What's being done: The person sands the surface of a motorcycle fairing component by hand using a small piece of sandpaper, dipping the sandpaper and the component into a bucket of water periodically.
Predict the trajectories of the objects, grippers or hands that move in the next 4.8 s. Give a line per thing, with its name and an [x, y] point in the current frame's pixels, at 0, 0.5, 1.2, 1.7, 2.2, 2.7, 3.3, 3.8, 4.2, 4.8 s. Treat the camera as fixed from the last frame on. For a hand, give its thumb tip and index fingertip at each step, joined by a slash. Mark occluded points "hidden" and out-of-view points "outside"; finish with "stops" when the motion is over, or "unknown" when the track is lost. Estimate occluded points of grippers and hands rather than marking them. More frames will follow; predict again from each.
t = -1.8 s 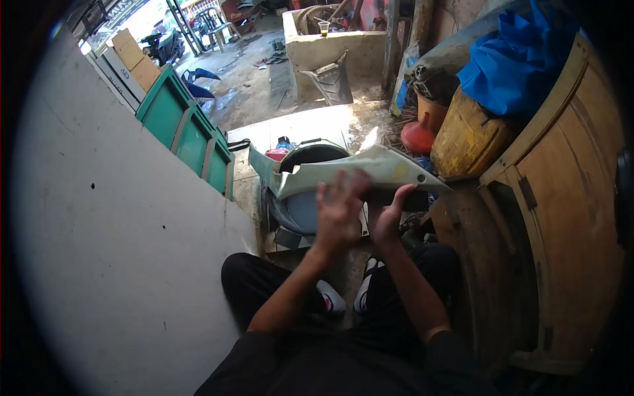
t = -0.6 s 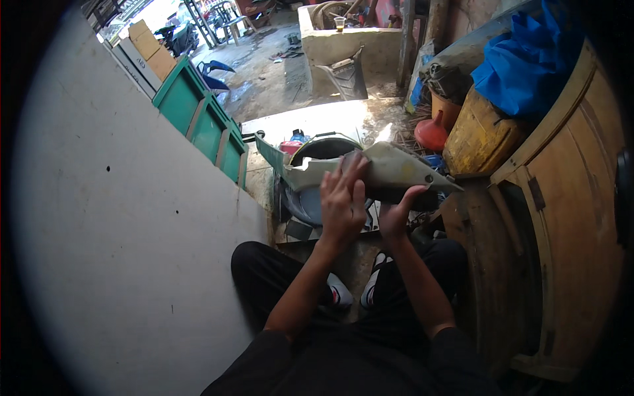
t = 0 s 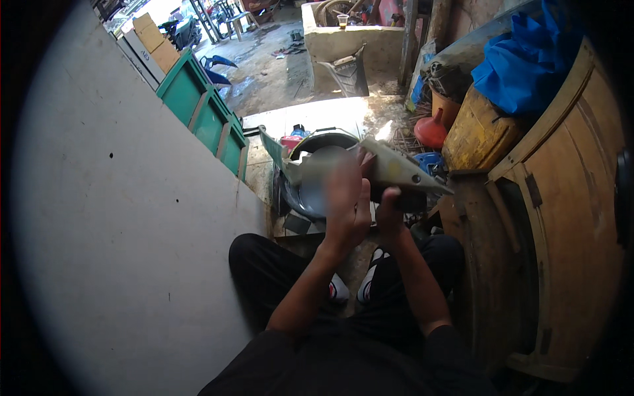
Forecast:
pale green motorcycle fairing panel: [371, 166] [346, 180] [344, 170] [344, 169] [347, 166] [348, 165] [346, 173] [353, 174] [349, 170] [347, 169]
small piece of brown sandpaper: [364, 160] [312, 158] [354, 174] [352, 171] [347, 173] [347, 177] [379, 187] [350, 172] [367, 177] [362, 173]
left hand: [349, 174]/[353, 152] [326, 174]/[320, 154] [364, 196]/[361, 171] [370, 195]/[365, 171] [367, 199]/[365, 176] [369, 204]/[365, 182] [378, 201]/[378, 179] [357, 188]/[356, 168] [362, 192]/[362, 172] [378, 201]/[377, 175]
right hand: [383, 193]/[376, 169] [351, 218]/[350, 201] [347, 212]/[348, 190] [346, 213]/[345, 192] [346, 209]/[344, 188] [348, 207]/[345, 186] [352, 205]/[348, 186] [345, 200]/[345, 179] [346, 200]/[345, 181] [351, 203]/[349, 185]

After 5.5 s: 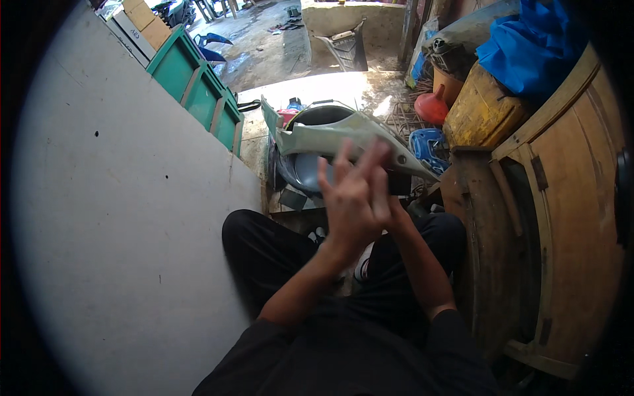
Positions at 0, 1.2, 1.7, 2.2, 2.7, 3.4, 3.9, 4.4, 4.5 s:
small piece of brown sandpaper: [379, 152] [407, 160] [367, 149] [361, 144] [367, 146] [389, 164] [393, 168] [382, 154] [402, 159]
left hand: [389, 185]/[391, 157] [396, 177]/[397, 146] [382, 174]/[375, 146] [382, 170]/[373, 143] [396, 172]/[390, 145] [394, 181]/[389, 156] [394, 183]/[390, 157] [396, 176]/[389, 150] [403, 182]/[399, 154]

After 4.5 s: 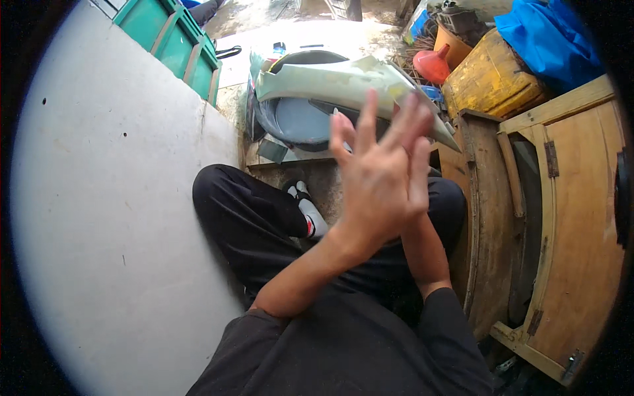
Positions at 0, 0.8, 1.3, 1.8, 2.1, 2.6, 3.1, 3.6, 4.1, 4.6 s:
pale green motorcycle fairing panel: [352, 84] [351, 89] [345, 91] [361, 93] [365, 90] [369, 90] [373, 87] [371, 87] [365, 87] [365, 84]
small piece of brown sandpaper: [416, 114] [322, 84] [311, 83] [323, 92] [315, 83] [340, 85] [353, 100] [367, 108] [340, 93] [384, 99]
left hand: [416, 142]/[412, 107] [330, 93]/[318, 93] [315, 94]/[315, 84] [330, 101]/[326, 94] [318, 95]/[327, 76] [346, 105]/[344, 93] [353, 110]/[352, 92] [357, 108]/[362, 103] [341, 98]/[349, 91] [367, 101]/[381, 94]
right hand: [346, 134]/[346, 108] [335, 122]/[333, 101] [351, 137]/[343, 111] [446, 143]/[432, 99] [458, 138]/[445, 91] [448, 131]/[442, 90] [445, 125]/[444, 89] [446, 130]/[439, 91] [441, 122]/[436, 88] [437, 123]/[435, 87]

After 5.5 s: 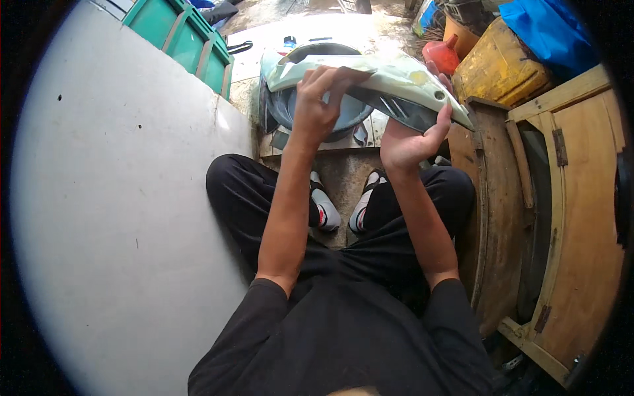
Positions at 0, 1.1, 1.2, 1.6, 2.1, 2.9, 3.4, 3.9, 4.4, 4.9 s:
pale green motorcycle fairing panel: [376, 77] [372, 77] [370, 72] [366, 71] [369, 68] [371, 75] [370, 77] [370, 78] [359, 78] [362, 80]
small piece of brown sandpaper: [357, 76] [345, 74] [375, 84] [377, 82] [391, 80] [358, 83] [373, 98] [354, 87] [384, 102] [332, 78]
left hand: [358, 83]/[369, 75] [347, 80]/[358, 71] [365, 86]/[375, 78] [366, 83]/[376, 76] [374, 82]/[384, 73] [363, 103]/[366, 88] [366, 106]/[368, 97] [363, 105]/[362, 93] [365, 105]/[365, 94] [345, 95]/[347, 91]

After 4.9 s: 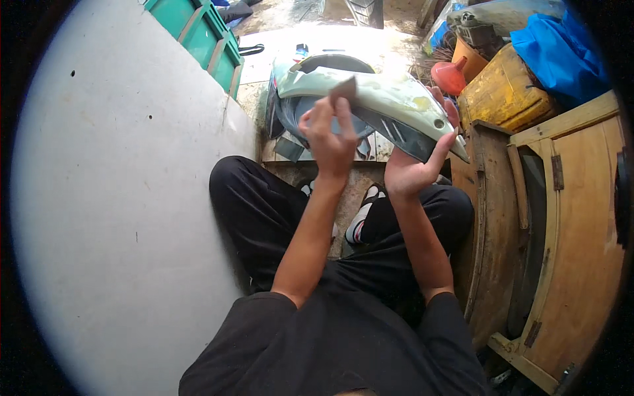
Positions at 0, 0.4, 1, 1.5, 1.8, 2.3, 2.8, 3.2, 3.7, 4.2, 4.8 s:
small piece of brown sandpaper: [344, 91] [359, 108] [336, 92] [405, 123] [421, 136] [350, 92] [415, 131] [420, 131] [383, 116] [347, 93] [400, 111]
left hand: [356, 109]/[357, 105] [365, 123]/[364, 110] [348, 109]/[347, 104] [389, 127]/[387, 124] [402, 142]/[403, 131] [361, 112]/[360, 112] [391, 130]/[398, 120] [396, 129]/[399, 118] [379, 123]/[382, 115] [361, 115]/[360, 110] [390, 118]/[388, 111]
right hand: [460, 137]/[449, 100] [457, 138]/[446, 101] [456, 137]/[446, 99] [459, 136]/[448, 99] [462, 137]/[446, 97] [469, 148]/[439, 93] [471, 152]/[441, 97] [471, 150]/[443, 98] [472, 148]/[445, 97] [467, 146]/[438, 94] [469, 151]/[443, 100]

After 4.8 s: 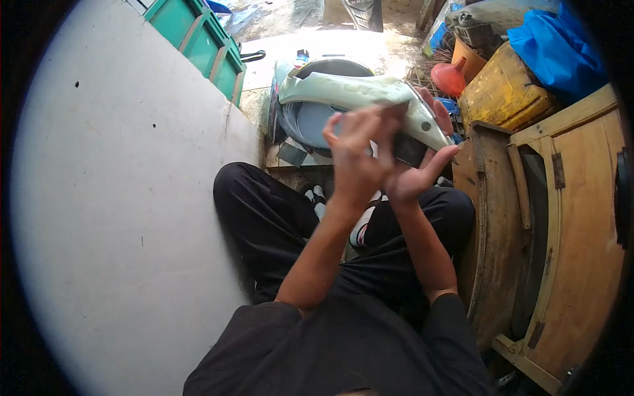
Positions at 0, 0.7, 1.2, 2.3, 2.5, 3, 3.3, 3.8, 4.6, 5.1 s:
small piece of brown sandpaper: [394, 113] [343, 93] [374, 107] [403, 121] [394, 119] [388, 115] [382, 107] [405, 125] [383, 105] [399, 107]
left hand: [384, 120]/[382, 114] [368, 122]/[366, 114] [380, 129]/[380, 116] [395, 143]/[395, 129] [391, 140]/[388, 134] [391, 146]/[392, 119] [383, 134]/[382, 109] [395, 142]/[398, 119] [389, 133]/[390, 129] [380, 112]/[380, 115]
right hand: [464, 151]/[437, 100] [460, 151]/[433, 97] [462, 150]/[432, 99] [462, 152]/[435, 102] [461, 149]/[432, 99] [465, 149]/[434, 99] [465, 148]/[434, 98] [461, 146]/[432, 97] [459, 145]/[425, 92] [471, 136]/[439, 90]

